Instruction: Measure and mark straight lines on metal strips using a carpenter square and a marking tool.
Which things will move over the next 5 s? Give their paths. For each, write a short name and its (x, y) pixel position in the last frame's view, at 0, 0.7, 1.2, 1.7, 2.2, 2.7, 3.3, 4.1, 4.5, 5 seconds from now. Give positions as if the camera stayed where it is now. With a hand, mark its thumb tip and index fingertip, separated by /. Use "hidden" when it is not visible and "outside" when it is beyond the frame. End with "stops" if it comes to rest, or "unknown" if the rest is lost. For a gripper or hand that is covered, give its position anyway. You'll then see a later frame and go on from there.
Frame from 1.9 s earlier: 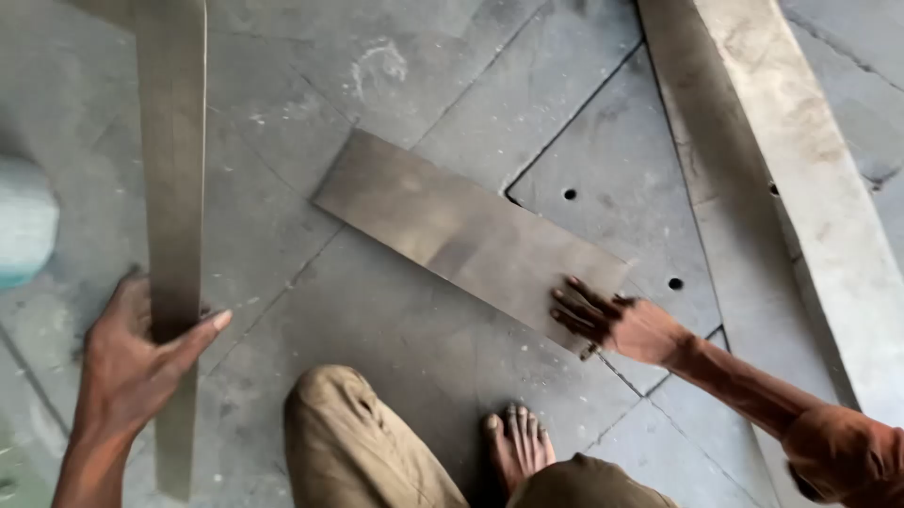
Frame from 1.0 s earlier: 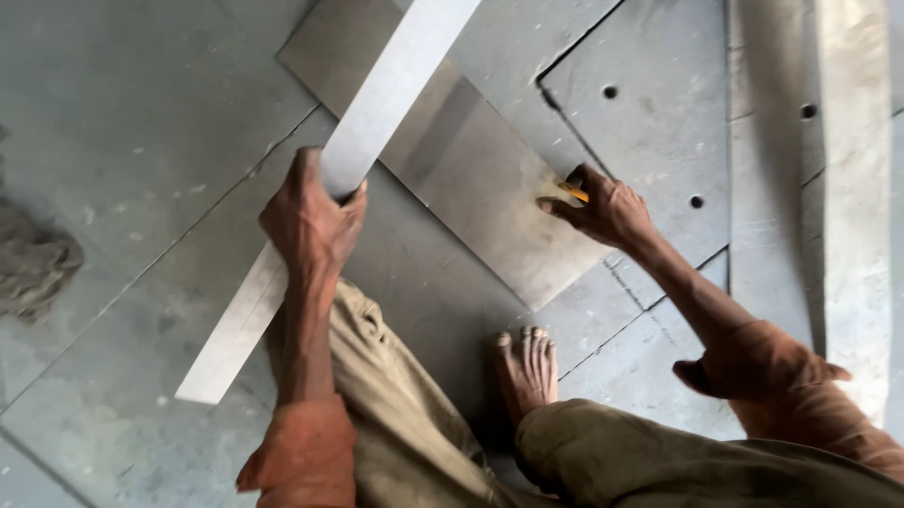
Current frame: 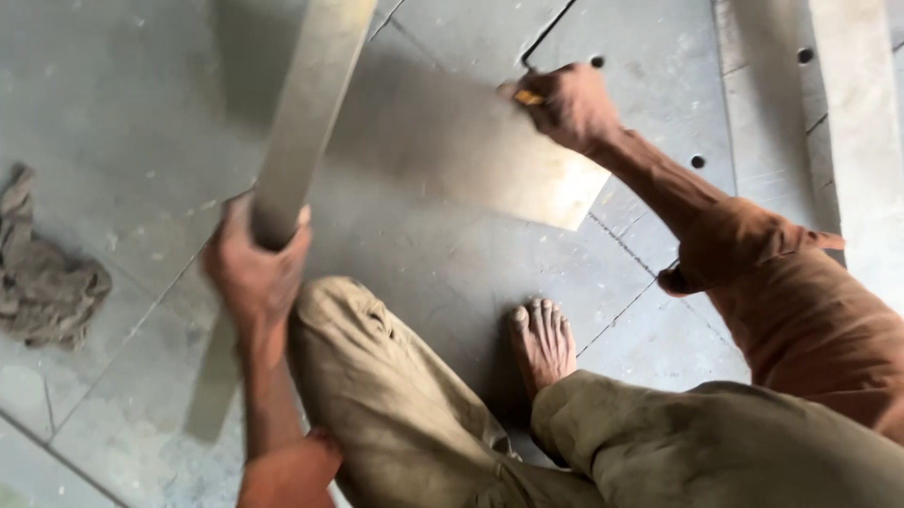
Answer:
steel carpenter square: (311, 99) (387, 158) (393, 175) (402, 193) (402, 197) stops
short rectangular metal sheet: (424, 134) (404, 246) stops
yellow marking tool: (528, 97) (552, 93) (599, 123) (565, 158) (628, 145) (551, 185) (498, 186) (523, 238) (512, 187) (534, 258)
left hand: (303, 212)/(268, 196) (376, 200)/(352, 141) (323, 207)/(312, 184) (348, 236)/(326, 209) (345, 240)/(327, 205) (340, 237)/(320, 218) (341, 236)/(322, 221) (338, 234)/(318, 225) stops
right hand: (527, 85)/(521, 95) (525, 122)/(538, 100) (596, 133)/(590, 130) (566, 163)/(569, 157) (644, 143)/(634, 132) (565, 195)/(551, 175) (502, 196)/(506, 187) (511, 248)/(519, 237) (511, 199)/(510, 180) (523, 273)/(527, 268)

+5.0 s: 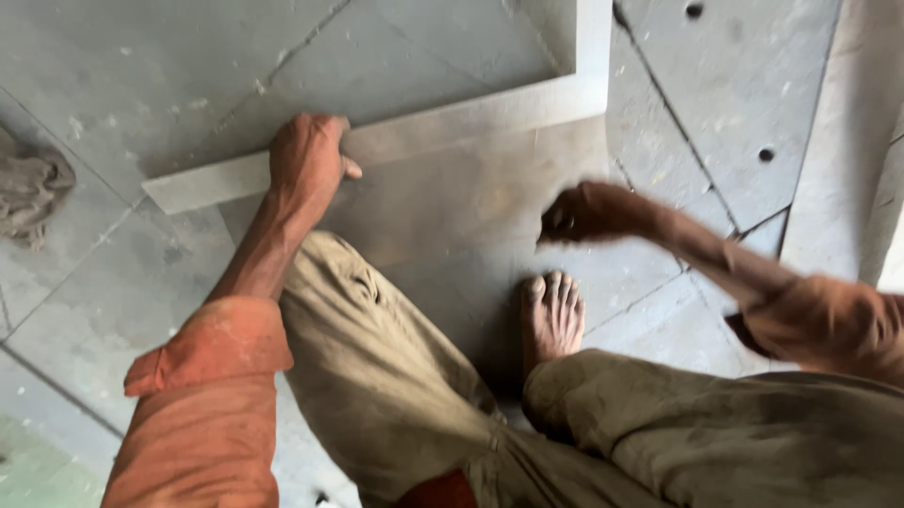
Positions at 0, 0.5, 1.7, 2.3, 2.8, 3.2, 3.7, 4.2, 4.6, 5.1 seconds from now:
steel carpenter square: (421, 131) (428, 135) (429, 134) (435, 129) (432, 129) (434, 131) (439, 122) (419, 123) (450, 135) (461, 135)
short rectangular metal sheet: (421, 193) (421, 193) (421, 193) (421, 193) (421, 193) (421, 193) (421, 193) (422, 159) (417, 117) (417, 113)
yellow marking tool: (558, 223) (479, 160) (488, 154) (443, 167) (446, 163) (453, 188) (468, 229) (458, 194) (646, 82) (630, 91)
left hand: (350, 158)/(333, 145) (354, 146)/(342, 148) (354, 138)/(346, 151) (352, 123)/(347, 147) (353, 121)/(348, 142) (355, 121)/(346, 141) (355, 126)/(345, 133) (357, 171)/(329, 128) (388, 195)/(399, 135) (388, 198)/(400, 133)
right hand: (545, 237)/(548, 233) (485, 170)/(479, 161) (489, 165)/(492, 152) (445, 175)/(446, 161) (447, 172)/(448, 160) (457, 184)/(452, 183) (466, 234)/(469, 217) (474, 220)/(461, 179) (647, 87)/(646, 76) (634, 95)/(634, 90)

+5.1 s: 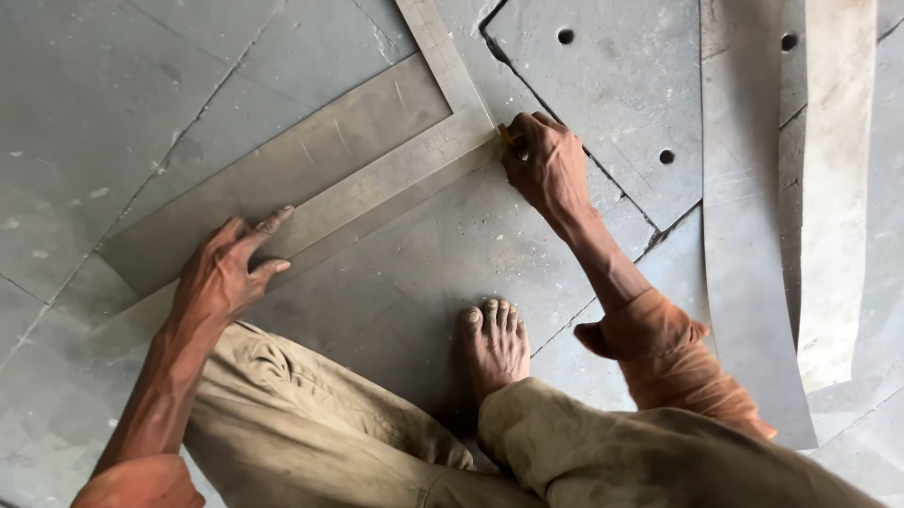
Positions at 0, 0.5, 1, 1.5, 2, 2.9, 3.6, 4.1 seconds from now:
steel carpenter square: (353, 198) (353, 196) (340, 209) (336, 206) (333, 207) (342, 202) stops
yellow marking tool: (508, 137) (509, 139) (493, 171) (451, 177) (463, 201) (449, 235) (401, 209) (405, 211)
right hand: (514, 141)/(512, 136) (505, 130)/(517, 142) (499, 168)/(483, 159) (453, 189)/(455, 177) (465, 191)/(489, 196) (446, 246)/(454, 247) (406, 217)/(405, 205) (410, 219)/(413, 218)

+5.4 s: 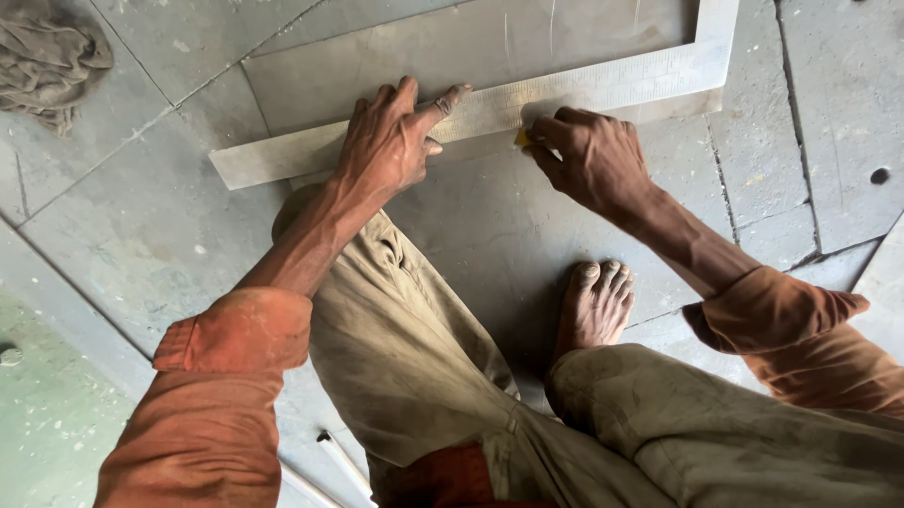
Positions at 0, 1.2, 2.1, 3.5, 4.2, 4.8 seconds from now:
steel carpenter square: (516, 103) (413, 164) (436, 175) (449, 168) (442, 164) (442, 166)
yellow marking tool: (524, 138) (716, 260) (557, 18) (550, 131) (531, 13) (672, 152)
left hand: (435, 150)/(464, 91) (232, 236)/(232, 192) (250, 227)/(244, 196) (254, 225)/(239, 197) (254, 216)/(238, 195) (280, 224)/(278, 197)
right hand: (534, 146)/(534, 135) (715, 250)/(710, 233) (570, 38)/outside (564, 136)/(530, 101) (564, 79)/(543, 46) (699, 172)/(684, 153)

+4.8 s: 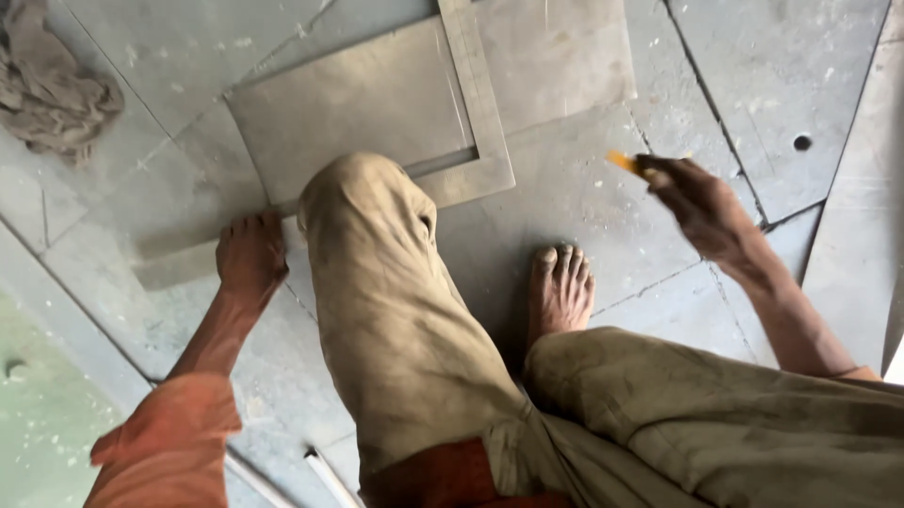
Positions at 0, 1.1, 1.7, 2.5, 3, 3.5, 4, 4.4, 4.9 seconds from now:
steel carpenter square: (424, 189) (432, 200) (438, 199) (442, 195) (468, 192) (472, 203) (470, 209) stops
yellow marking tool: (629, 164) (491, 8) (532, 95) (514, 88) (669, 139) (687, 113) (625, 2) outside (605, 22)
left hand: (272, 251)/(269, 225) (271, 251)/(260, 224) (271, 251)/(259, 223) (275, 246)/(261, 218) (350, 250)/(334, 228) (354, 231)/(341, 214) (354, 241)/(335, 222) (358, 237)/(337, 217) (358, 245)/(334, 223)
right hand: (653, 181)/(640, 164) (516, 44)/(500, 1) (563, 98)/(533, 64) (561, 106)/(525, 79) (682, 169)/(674, 129) (697, 150)/(696, 106) (644, 28)/outside (662, 29)/outside (617, 52)/(605, 9)

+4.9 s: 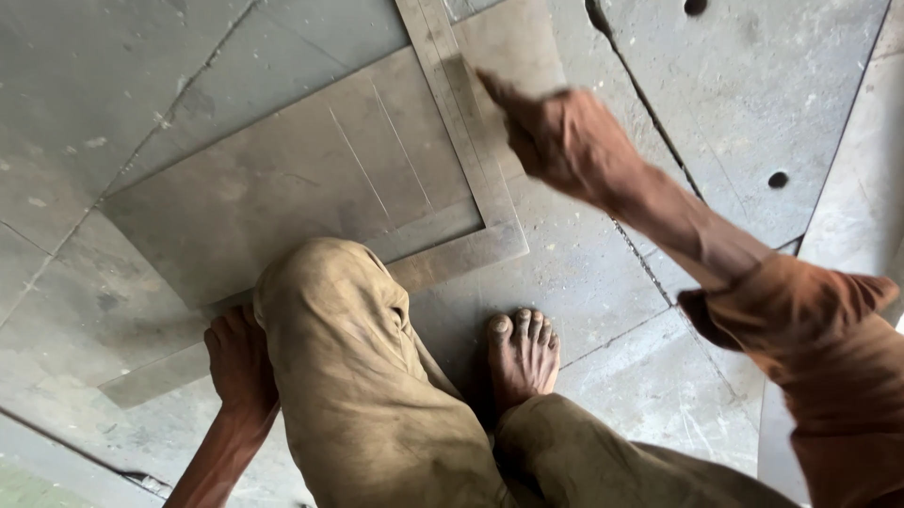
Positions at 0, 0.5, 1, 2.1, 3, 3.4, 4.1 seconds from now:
steel carpenter square: (403, 274) (399, 276) (393, 257) (246, 107) (301, 144) (312, 147) (309, 142)
short rectangular metal sheet: (346, 155) (346, 155) (346, 155) (426, 98) (416, 89) stops
yellow marking tool: (487, 82) (479, 85) (537, 53) (575, 129) (520, 130) (528, 82) (543, 123)
left hand: (287, 337)/(254, 322) (284, 336)/(249, 316) (235, 376)/(213, 341) (164, 237)/(105, 188) (201, 222)/(192, 154) (202, 221)/(191, 156) (209, 222)/(194, 159)
right hand: (508, 114)/(485, 66) (524, 126)/(499, 79) (569, 92)/(554, 50) (550, 152)/(580, 111) (516, 117)/(521, 110) (536, 106)/(528, 82) (551, 122)/(545, 117)

